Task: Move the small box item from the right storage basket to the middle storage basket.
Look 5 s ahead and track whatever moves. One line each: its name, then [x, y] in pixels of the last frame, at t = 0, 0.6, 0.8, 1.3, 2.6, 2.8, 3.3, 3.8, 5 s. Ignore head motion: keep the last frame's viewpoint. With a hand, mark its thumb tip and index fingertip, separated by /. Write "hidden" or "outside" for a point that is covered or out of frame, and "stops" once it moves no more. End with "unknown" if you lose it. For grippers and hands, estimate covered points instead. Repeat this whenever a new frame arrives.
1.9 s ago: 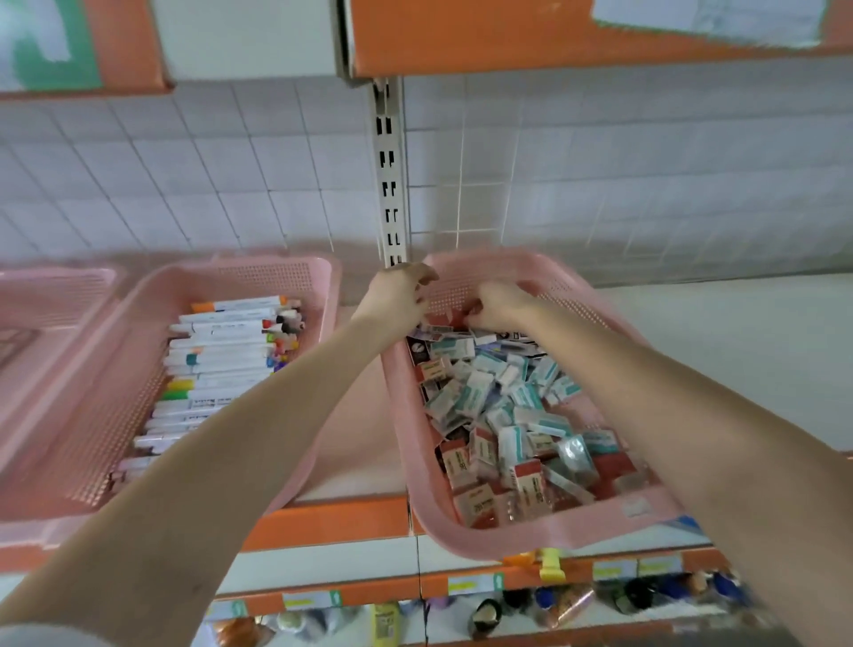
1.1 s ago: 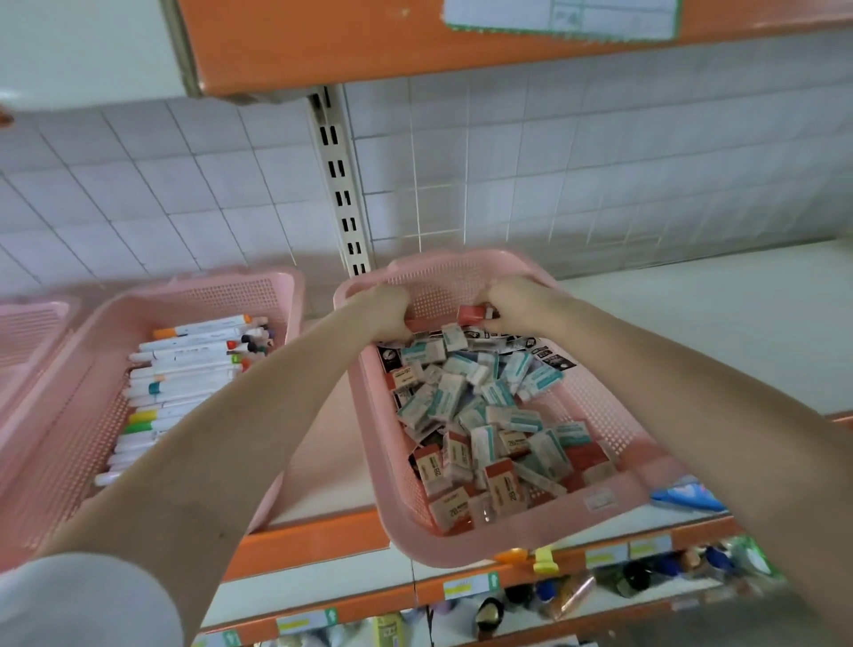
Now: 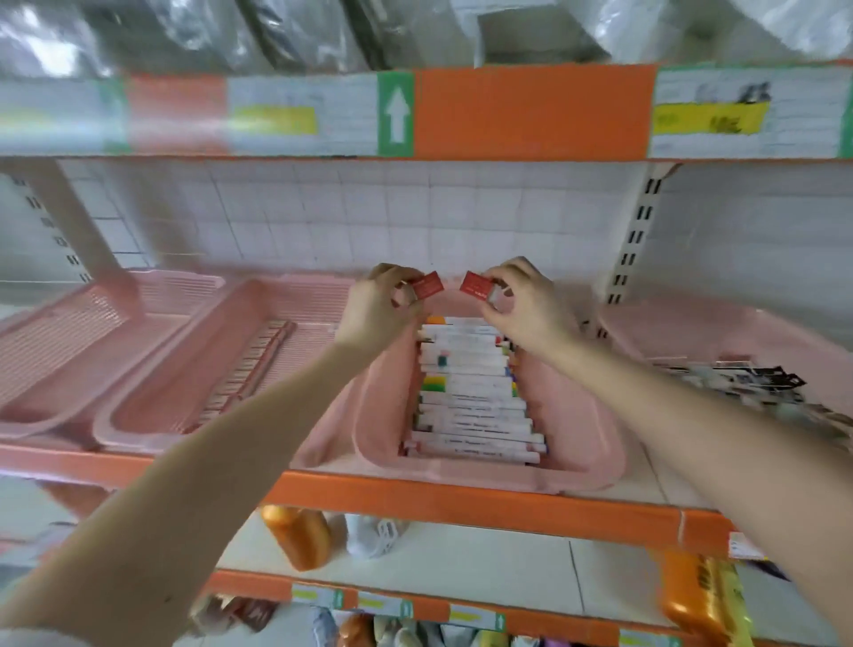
small red boxed eraser: [426, 285] [281, 383] [281, 391] [272, 392] hidden hidden hidden [261, 390] [218, 338]
small red boxed eraser: [477, 285] [303, 316] [299, 330] [247, 342] [183, 422] [171, 428] stops
left hand: [422, 304]/[417, 277] [279, 391]/[293, 375] [283, 401]/[293, 381] [244, 355]/[250, 322] [181, 352]/[197, 333] [182, 356]/[198, 337] [182, 356]/[199, 340] [182, 359]/[200, 345] [226, 351]/[229, 328]
right hand: [484, 305]/[484, 280] [310, 332]/[318, 308] [306, 344]/[311, 322] [248, 366]/[249, 339] [197, 432]/[200, 413] [192, 432]/[179, 418] [202, 434]/[177, 419] [265, 408]/[267, 382] [238, 358]/[236, 331]

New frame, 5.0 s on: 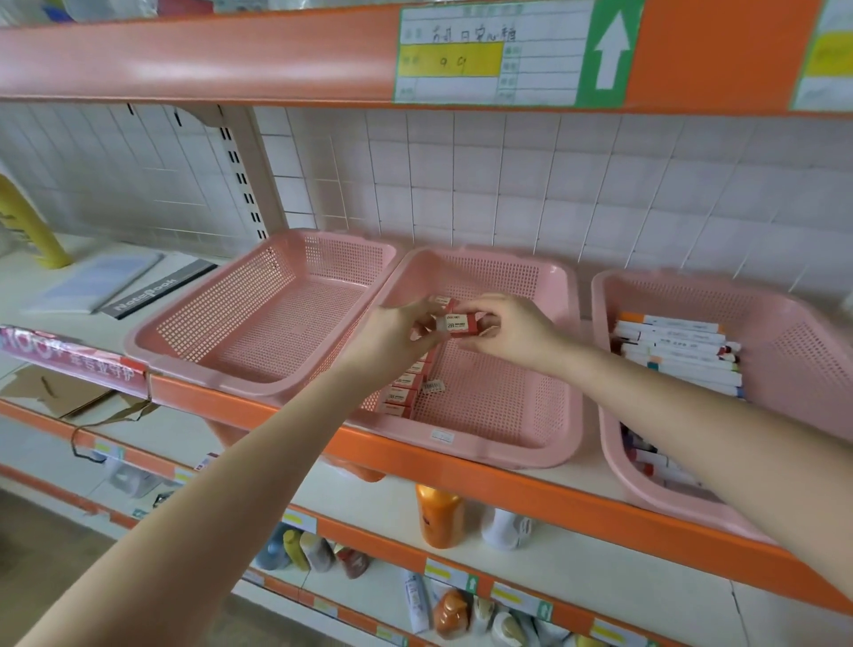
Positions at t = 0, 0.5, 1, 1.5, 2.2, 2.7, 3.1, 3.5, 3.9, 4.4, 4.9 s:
small red boxed eraser: [457, 323] [457, 293] [437, 295] stops
left hand: [445, 334]/[444, 309] [419, 351]/[427, 337] [434, 391]/[428, 366] [500, 328]/[512, 307] outside outside outside outside outside outside outside
right hand: [454, 342]/[448, 312] [470, 301]/[464, 304] [439, 301]/[448, 293] [521, 269]/[520, 265] outside outside outside outside outside outside outside

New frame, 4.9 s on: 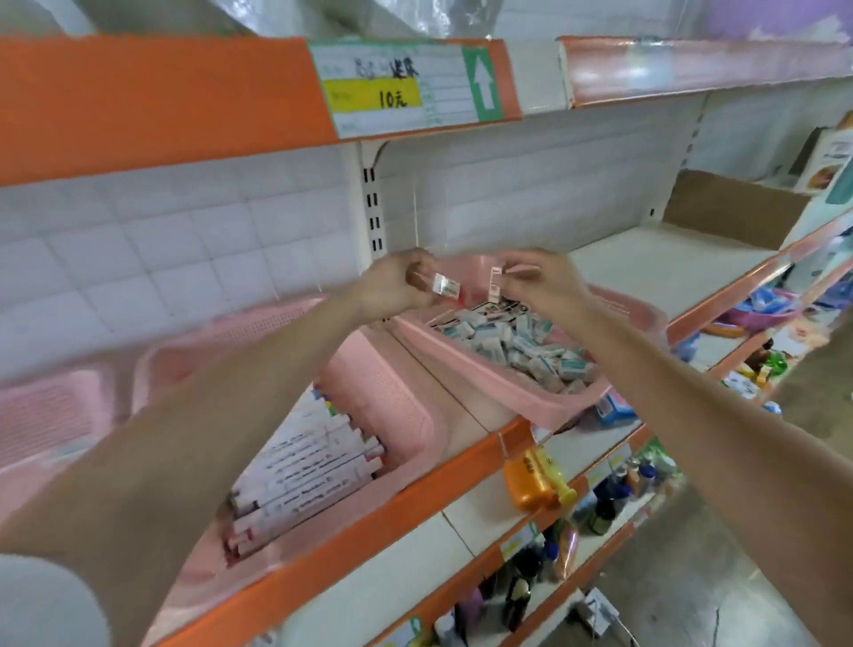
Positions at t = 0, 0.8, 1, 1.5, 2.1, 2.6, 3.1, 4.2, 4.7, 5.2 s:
small red boxed eraser: [446, 287] outside outside outside outside outside outside outside outside outside
small red boxed eraser: [496, 284] outside outside outside outside outside outside outside outside outside
left hand: [438, 302]/[440, 274] outside outside outside outside outside outside outside outside outside
right hand: [499, 281]/[491, 257] [21, 442]/outside [48, 465]/[2, 457] outside outside outside outside outside outside outside

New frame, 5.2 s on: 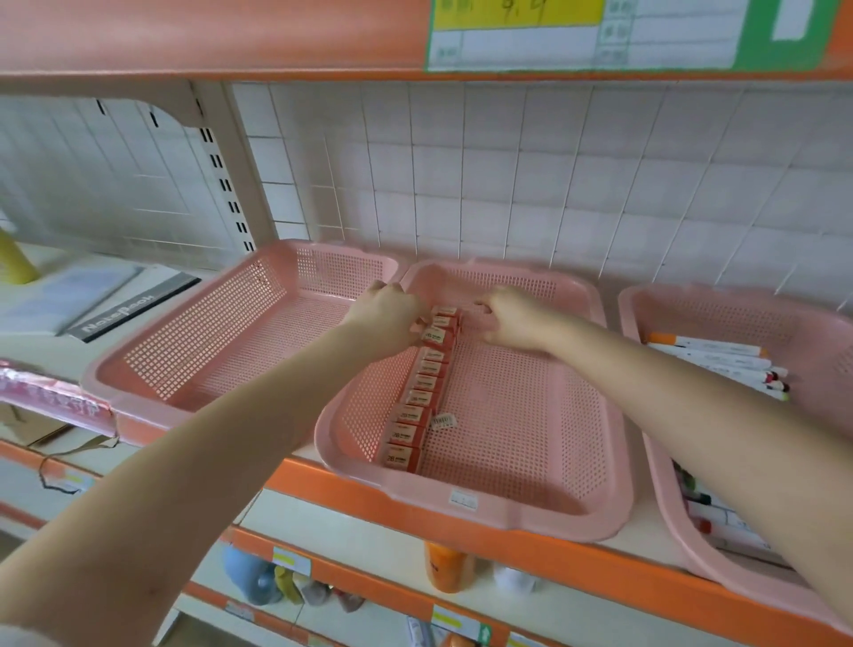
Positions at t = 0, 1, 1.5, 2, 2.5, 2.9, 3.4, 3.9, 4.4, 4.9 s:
small red boxed eraser: [468, 339] [463, 312] [467, 312] [463, 310] [477, 321] [490, 332] hidden hidden hidden hidden
left hand: [425, 328]/[430, 318] [419, 317]/[427, 317] [421, 323]/[422, 322] [397, 300]/[407, 286] [434, 311]/[444, 301] [752, 358]/[757, 347] outside outside outside outside
right hand: [476, 335]/[475, 307] [464, 326]/[460, 318] [467, 323]/[462, 324] [461, 323]/[467, 328] [489, 278]/[492, 288] outside/[849, 342] outside outside outside outside

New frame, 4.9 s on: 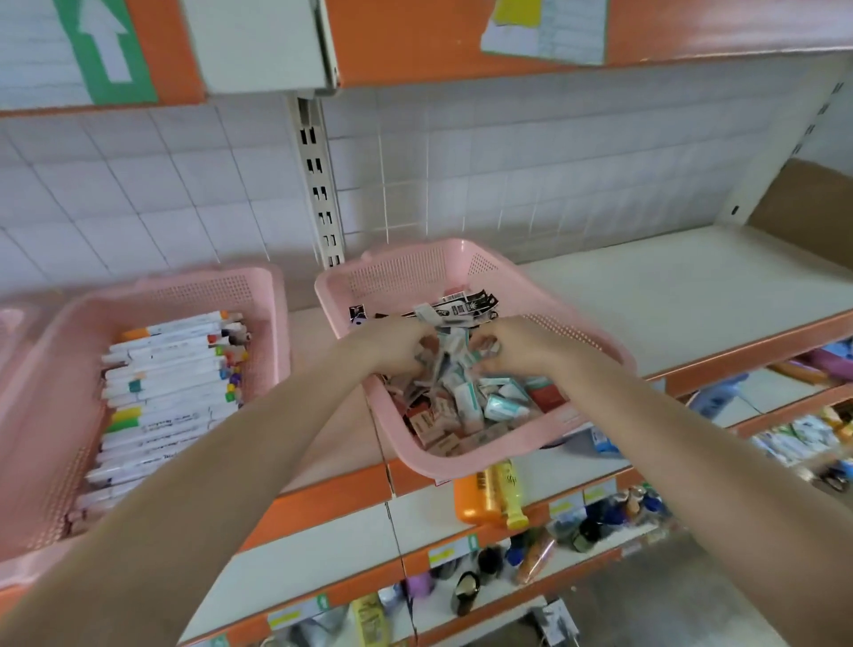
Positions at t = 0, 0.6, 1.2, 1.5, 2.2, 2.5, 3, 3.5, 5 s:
white and teal boxed eraser: hidden [431, 339] [431, 322] [367, 314] outside outside outside stops
white and teal boxed eraser: hidden [458, 358] [462, 351] [435, 334] outside outside outside outside outside
left hand: [417, 363]/[434, 344] [434, 368]/[436, 348] [429, 312]/[427, 302] [349, 305]/[346, 287] outside outside outside outside outside
right hand: [472, 371]/[467, 346] [466, 366]/[462, 358] [458, 349]/[454, 338] [429, 329]/[423, 321] outside outside outside outside outside

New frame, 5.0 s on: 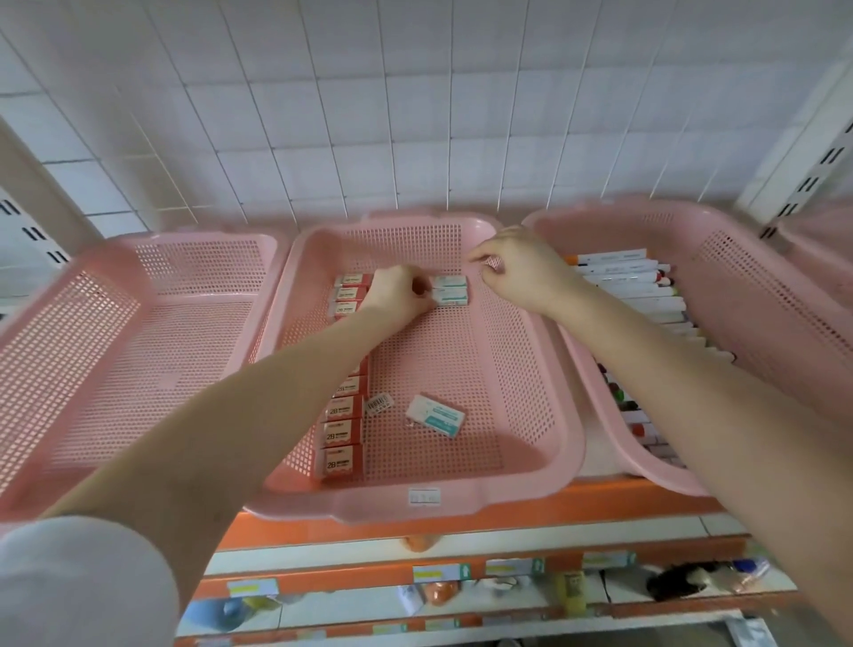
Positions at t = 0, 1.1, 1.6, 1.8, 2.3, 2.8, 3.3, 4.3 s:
white and teal boxed eraser: [436, 415] [417, 306] [417, 283] [412, 273] [410, 278] [411, 279] [422, 288] [450, 312]
left hand: [432, 300]/[426, 291] [400, 320]/[395, 290] [396, 299]/[393, 275] [388, 286]/[391, 271] [389, 294]/[390, 273] [391, 298]/[394, 265] [404, 303]/[404, 281] [386, 277]/[396, 268]
right hand: [483, 261]/[467, 254] [429, 288]/[424, 294] [433, 296]/[424, 277] [430, 286]/[416, 267] [428, 287]/[414, 269] [431, 296]/[421, 262] [471, 252]/[460, 243] [475, 266]/[461, 259]

